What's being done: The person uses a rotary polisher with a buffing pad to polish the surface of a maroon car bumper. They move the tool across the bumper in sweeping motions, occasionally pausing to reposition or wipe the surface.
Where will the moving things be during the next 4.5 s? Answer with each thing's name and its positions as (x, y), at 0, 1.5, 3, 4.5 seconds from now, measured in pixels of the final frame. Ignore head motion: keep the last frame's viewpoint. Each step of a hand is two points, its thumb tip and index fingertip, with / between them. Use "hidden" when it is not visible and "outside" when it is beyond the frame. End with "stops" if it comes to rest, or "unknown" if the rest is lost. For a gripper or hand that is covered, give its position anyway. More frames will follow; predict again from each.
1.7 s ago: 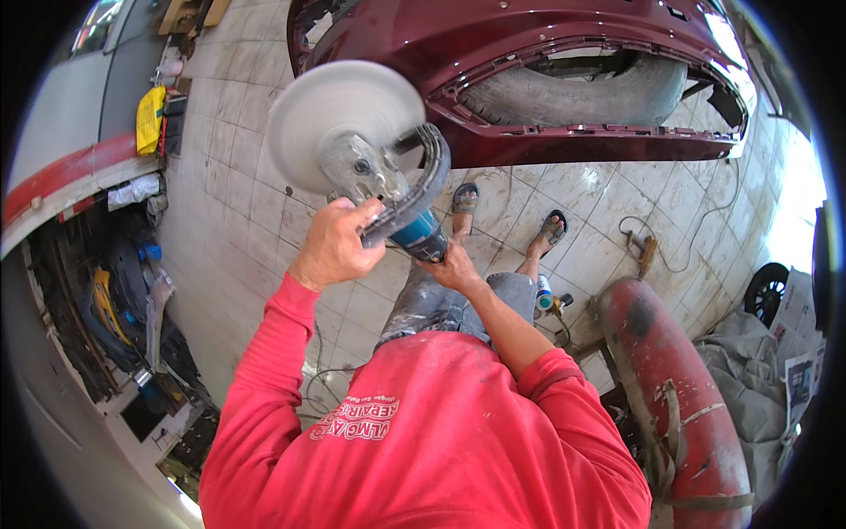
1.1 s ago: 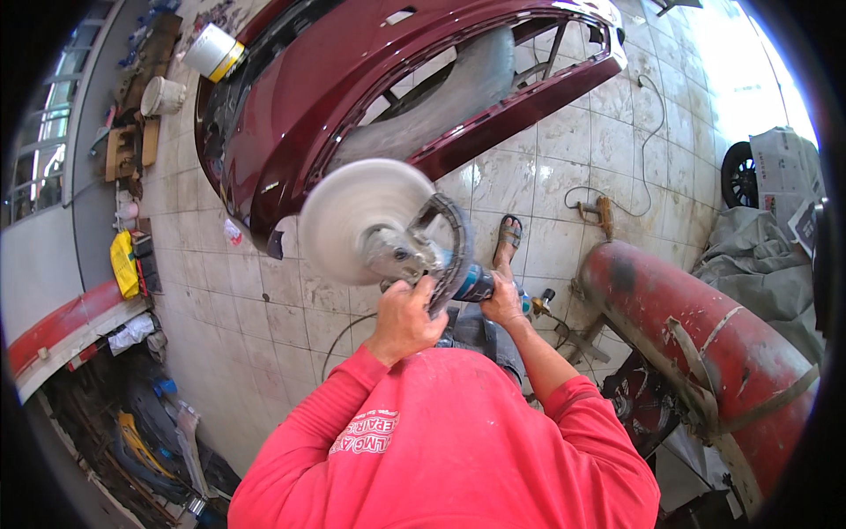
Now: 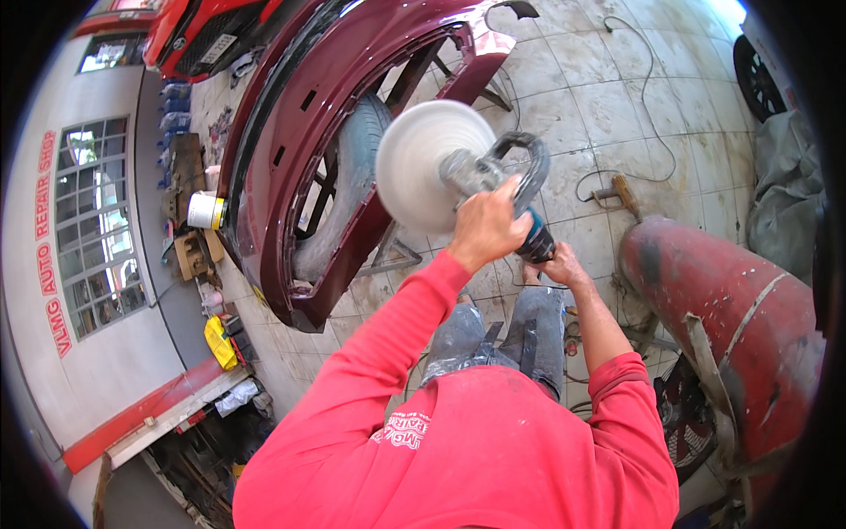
teal rotary polisher with white buffing pad: (473, 181) (320, 335) (374, 312) (505, 185)
left hand: (526, 218)/(513, 182) (329, 375)/(321, 353) (411, 353)/(398, 338) (538, 128)/(521, 138)
right hand: (530, 264)/(535, 254) (388, 371)/(391, 330) (434, 342)/(429, 295) (574, 154)/(525, 137)

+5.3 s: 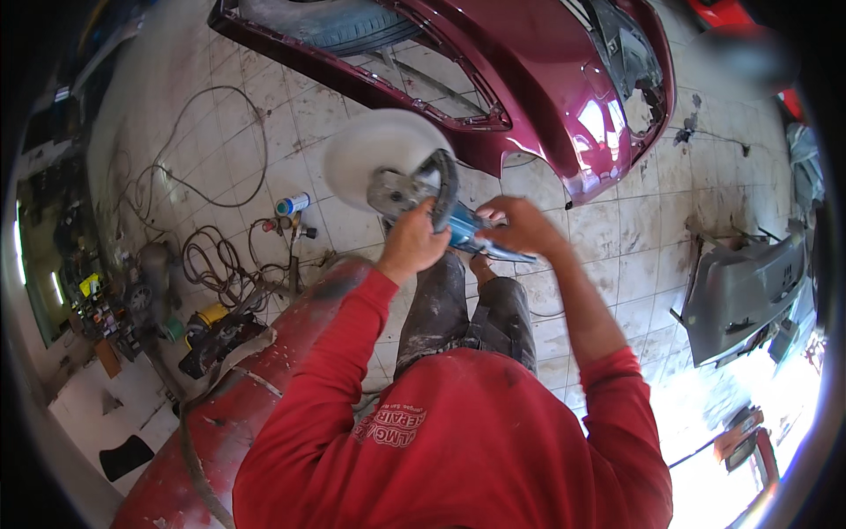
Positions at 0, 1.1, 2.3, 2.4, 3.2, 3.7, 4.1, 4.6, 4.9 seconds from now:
teal rotary polisher with white buffing pad: (407, 196) (533, 270) (442, 207) (447, 214) (484, 194) (525, 215) (487, 143) (559, 180) (563, 117)
left hand: (448, 228)/(439, 205) (476, 241)/(464, 204) (476, 243)/(467, 222) (483, 244)/(474, 225) (552, 262)/(562, 212) (567, 275)/(577, 240) (549, 206)/(559, 164) (596, 248)/(612, 221) (613, 187)/(607, 153)
right hand: (478, 238)/(480, 208) (569, 455)/(563, 454) (510, 258)/(521, 217) (505, 260)/(517, 217) (496, 272)/(496, 233) (517, 286)/(516, 256) (489, 240)/(490, 202) (524, 262)/(527, 232) (525, 217)/(522, 187)

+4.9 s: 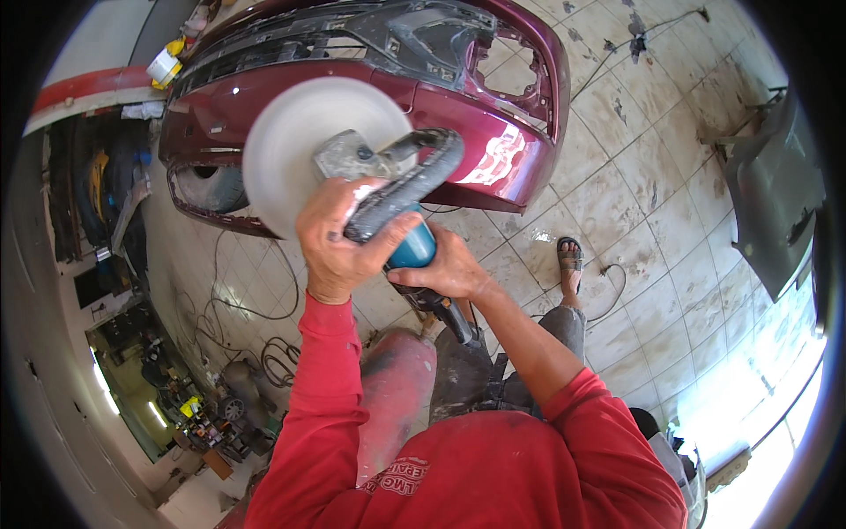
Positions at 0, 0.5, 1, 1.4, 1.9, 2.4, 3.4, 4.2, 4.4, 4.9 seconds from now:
teal rotary polisher with white buffing pad: (360, 172) (491, 204) (347, 177) (351, 148) (516, 173) (371, 144) (406, 156) (292, 131) (235, 146) (320, 146)
left hand: (418, 216)/(384, 188) (558, 254)/(532, 239) (382, 211)/(354, 196) (371, 156)/(349, 146) (587, 217)/(567, 197) (418, 163)/(390, 142) (459, 191)/(433, 162) (281, 149)/(270, 140) (207, 150)/(205, 154) (307, 169)/(287, 159)
right hand: (397, 279)/(414, 239) (498, 299)/(502, 261) (375, 273)/(400, 233) (386, 208)/(404, 205) (542, 244)/(526, 250) (404, 207)/(413, 206) (442, 220)/(446, 229) (311, 220)/(350, 215) (268, 213)/(311, 196) (355, 253)/(376, 237)

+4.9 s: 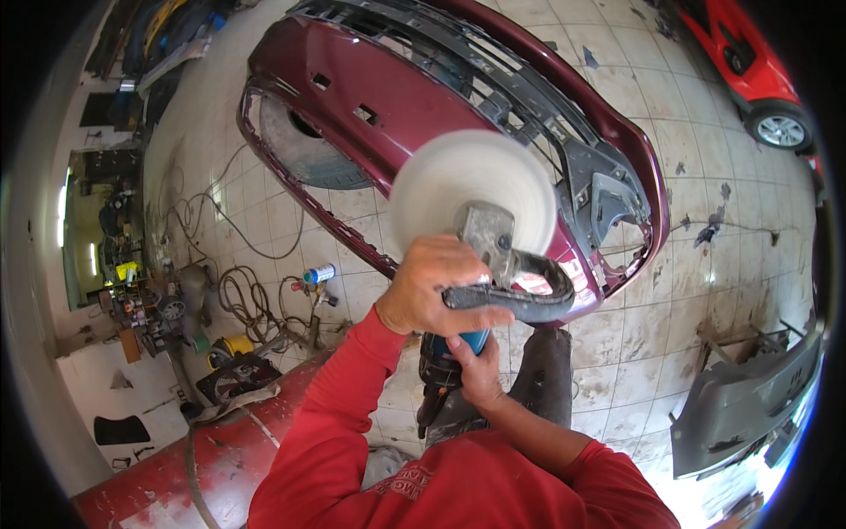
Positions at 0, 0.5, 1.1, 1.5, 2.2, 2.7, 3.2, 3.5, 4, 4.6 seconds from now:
teal rotary polisher with white buffing pad: (478, 245) (370, 209) (427, 214) (364, 138) (492, 247) (449, 255) (433, 294) (437, 319) (512, 330) (546, 345)
maroon car bumper: (430, 126) (430, 126) (430, 126) (430, 126) (430, 126) (453, 135) (456, 144) (465, 145) (498, 191) (498, 191)
left hand: (496, 318)/(477, 283) (372, 235)/(348, 223) (425, 232)/(411, 216) (321, 75)/(319, 84) (509, 316)/(520, 271) (472, 340)/(473, 293) (464, 370)/(452, 325) (458, 387)/(444, 347) (515, 374)/(523, 344) (574, 406)/(583, 385)
right hand: (443, 338)/(456, 321) (373, 291)/(389, 276) (409, 287)/(411, 277) (369, 200)/(384, 199) (475, 328)/(454, 319) (594, 247)/(602, 234) (597, 240)/(593, 234) (589, 227)/(591, 218) (514, 406)/(520, 354) (523, 389)/(516, 373)

